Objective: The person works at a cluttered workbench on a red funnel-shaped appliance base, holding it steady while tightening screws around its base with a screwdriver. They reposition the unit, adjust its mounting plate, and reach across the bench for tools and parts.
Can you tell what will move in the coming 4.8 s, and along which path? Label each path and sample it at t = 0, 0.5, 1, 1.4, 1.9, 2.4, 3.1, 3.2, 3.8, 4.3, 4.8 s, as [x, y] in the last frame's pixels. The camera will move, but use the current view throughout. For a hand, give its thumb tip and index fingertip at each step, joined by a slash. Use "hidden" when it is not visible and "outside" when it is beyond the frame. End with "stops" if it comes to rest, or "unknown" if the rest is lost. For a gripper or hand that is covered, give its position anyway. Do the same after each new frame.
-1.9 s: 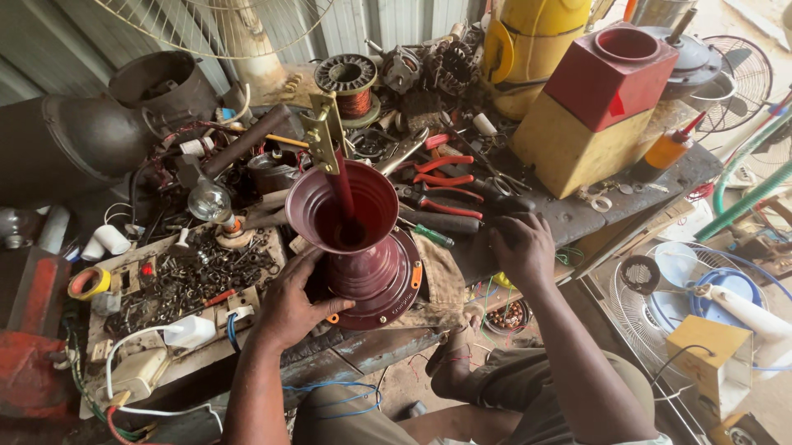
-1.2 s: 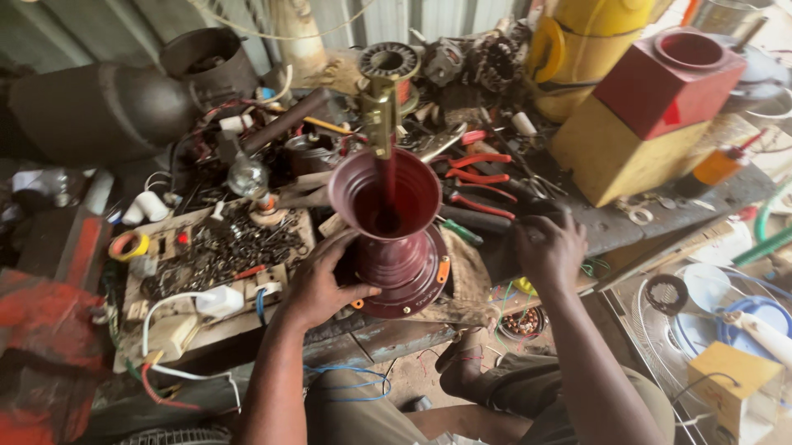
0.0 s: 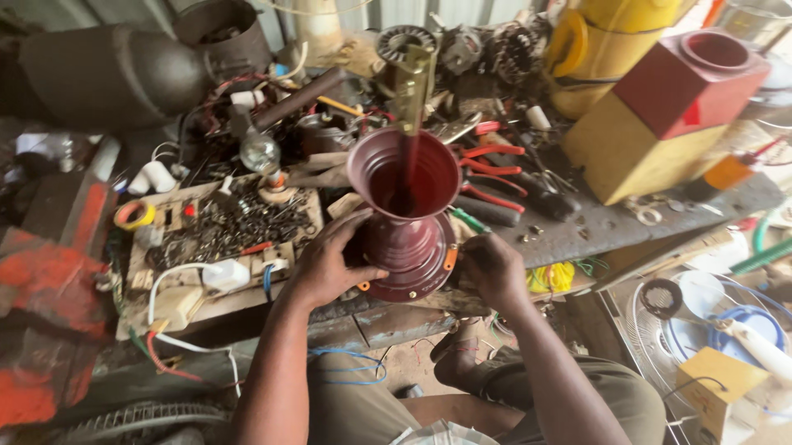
maroon ceiling fan motor with downrod and canopies: [405, 216] [403, 216] [403, 215] [405, 215] [406, 217] [407, 211] [407, 210] [414, 213] [418, 200] [410, 195] [405, 191]
left hand: [384, 275]/[367, 208] [384, 274]/[366, 210] [384, 274]/[366, 209] [385, 274]/[366, 209] [391, 278]/[368, 206] [413, 267]/[375, 196] [423, 277]/[379, 193] [424, 279]/[377, 196] [428, 256]/[400, 199] [426, 244]/[409, 203] [420, 245]/[406, 201]
right hand: [464, 256]/[468, 245] [459, 256]/[460, 244] [459, 256]/[460, 246] [464, 261]/[464, 253] [455, 247]/[456, 242] [436, 247]/[437, 233] [433, 231]/[429, 214] [436, 237]/[430, 216] [431, 234]/[432, 203] [431, 236]/[433, 203] [420, 242]/[422, 208]

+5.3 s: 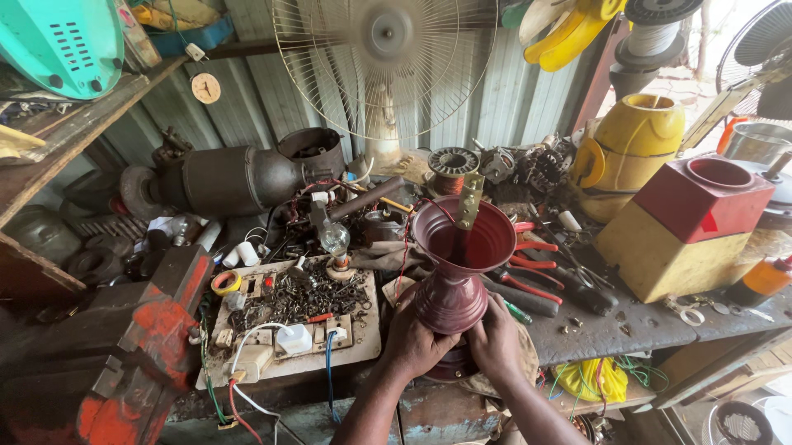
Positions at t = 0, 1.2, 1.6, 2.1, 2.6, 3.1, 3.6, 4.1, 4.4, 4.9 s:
left hand: [461, 329]/[454, 290] [470, 327]/[457, 290] [457, 328]/[436, 277] [455, 330]/[437, 282] [431, 313]/[433, 279] [444, 319]/[431, 279] [446, 323]/[433, 282] [449, 327]/[437, 284] [440, 320]/[434, 283] [439, 319]/[431, 288]
right hand: [470, 313]/[471, 290] [477, 291]/[468, 282] [466, 320]/[471, 300] [469, 312]/[462, 287] [465, 325]/[461, 298] [464, 325]/[462, 297] [470, 313]/[464, 290] [455, 333]/[461, 302] [446, 335]/[459, 298] [434, 348]/[458, 294]

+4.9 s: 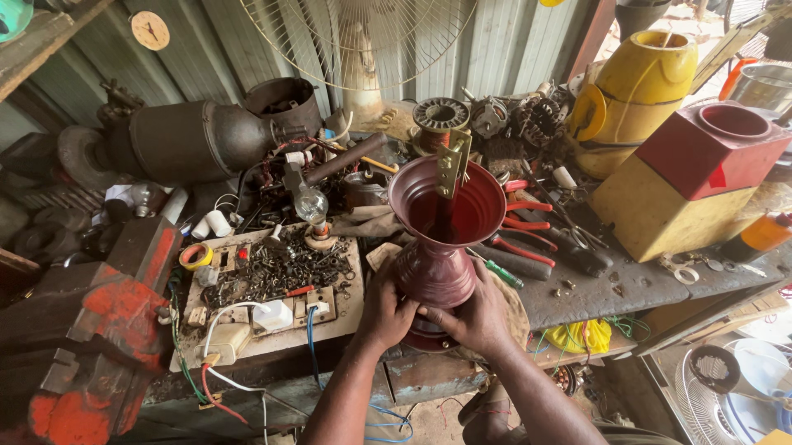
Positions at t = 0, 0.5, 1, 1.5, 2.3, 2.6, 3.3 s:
left hand: [426, 284]/[416, 252] [430, 285]/[418, 250] [434, 291]/[419, 250] stops
right hand: [421, 314]/[445, 257] [446, 308]/[456, 252] [450, 295]/[457, 255] [447, 295]/[457, 260] [457, 283]/[468, 249] [468, 274]/[467, 262] [463, 280]/[459, 262]

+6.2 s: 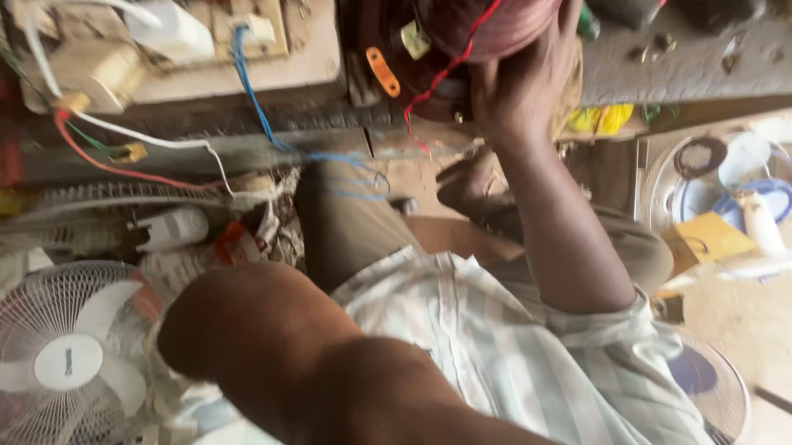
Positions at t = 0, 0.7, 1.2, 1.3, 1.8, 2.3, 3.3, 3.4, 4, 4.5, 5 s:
maroon ceiling fan motor with downrod and canopies: [470, 31] outside [529, 51] [526, 39] [510, 6] outside outside outside outside outside outside
right hand: [470, 39]/outside [485, 77]/[547, 14] [490, 110]/[498, 83] [491, 108]/[495, 86] [490, 82]/[517, 44] [467, 32]/outside [483, 8]/outside [479, 11]/outside [466, 31]/outside [464, 31]/outside [465, 29]/outside

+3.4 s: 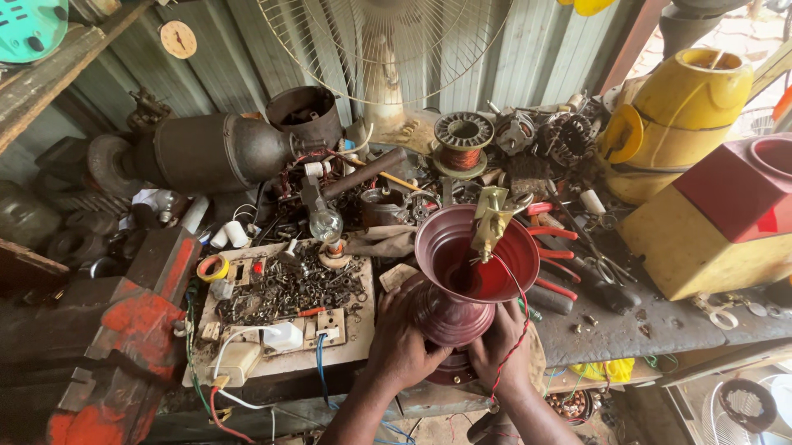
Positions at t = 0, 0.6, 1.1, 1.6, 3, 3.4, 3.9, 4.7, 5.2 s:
maroon ceiling fan motor with downrod and canopies: [460, 294] [452, 300] [457, 297] [457, 292] [471, 270] [461, 277] [453, 272] [452, 268] [462, 268]
left hand: [454, 340]/[437, 284] [452, 343]/[440, 291] [449, 341]/[440, 290] [455, 348]/[410, 268] [458, 330]/[456, 281] [462, 334]/[450, 278] [458, 338]/[440, 281] [459, 335]/[447, 283] [463, 336]/[447, 280]
right hand: [466, 322]/[474, 290] [461, 331]/[483, 291] [460, 331]/[474, 299] [460, 329]/[474, 294] [465, 328]/[476, 299] [467, 332]/[481, 296] [515, 325]/[514, 302] [506, 321]/[502, 310] [521, 327]/[518, 313]

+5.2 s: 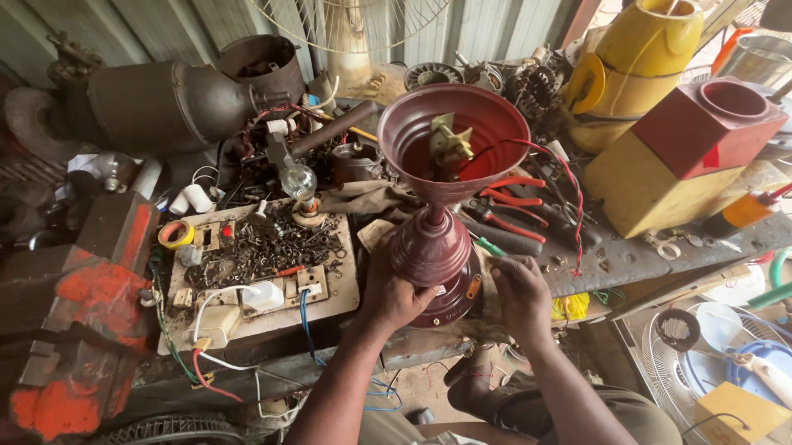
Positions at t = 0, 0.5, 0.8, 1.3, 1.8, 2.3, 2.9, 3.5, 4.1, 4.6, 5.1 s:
right hand: [493, 273]/[489, 260] [482, 303]/[478, 287] [489, 299]/[487, 287] [485, 307]/[482, 293] [488, 307]/[485, 297] [487, 313]/[485, 302] [490, 301]/[483, 288] [485, 306]/[473, 292] [475, 309]/[464, 292] [479, 307]/[463, 290] [471, 307]/[465, 294]

